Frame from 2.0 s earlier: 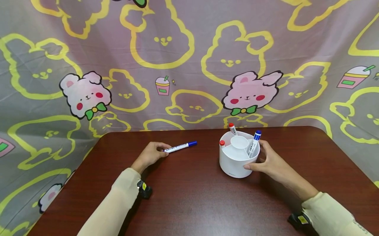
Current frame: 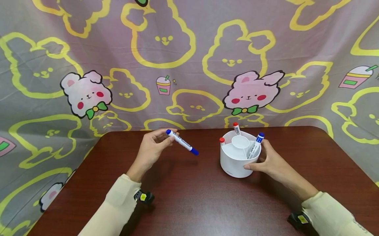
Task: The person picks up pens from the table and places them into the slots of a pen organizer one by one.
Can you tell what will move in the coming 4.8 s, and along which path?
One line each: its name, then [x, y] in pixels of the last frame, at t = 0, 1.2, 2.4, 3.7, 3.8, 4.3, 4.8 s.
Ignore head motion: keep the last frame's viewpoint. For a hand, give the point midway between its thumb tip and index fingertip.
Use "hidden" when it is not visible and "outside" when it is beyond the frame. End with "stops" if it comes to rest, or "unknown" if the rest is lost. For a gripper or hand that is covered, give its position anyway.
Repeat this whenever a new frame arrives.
white marker with blue cap: [182, 142] [203, 141] [230, 149] [234, 154] stops
left hand: [176, 134] [195, 134] [231, 146] [239, 154] stops

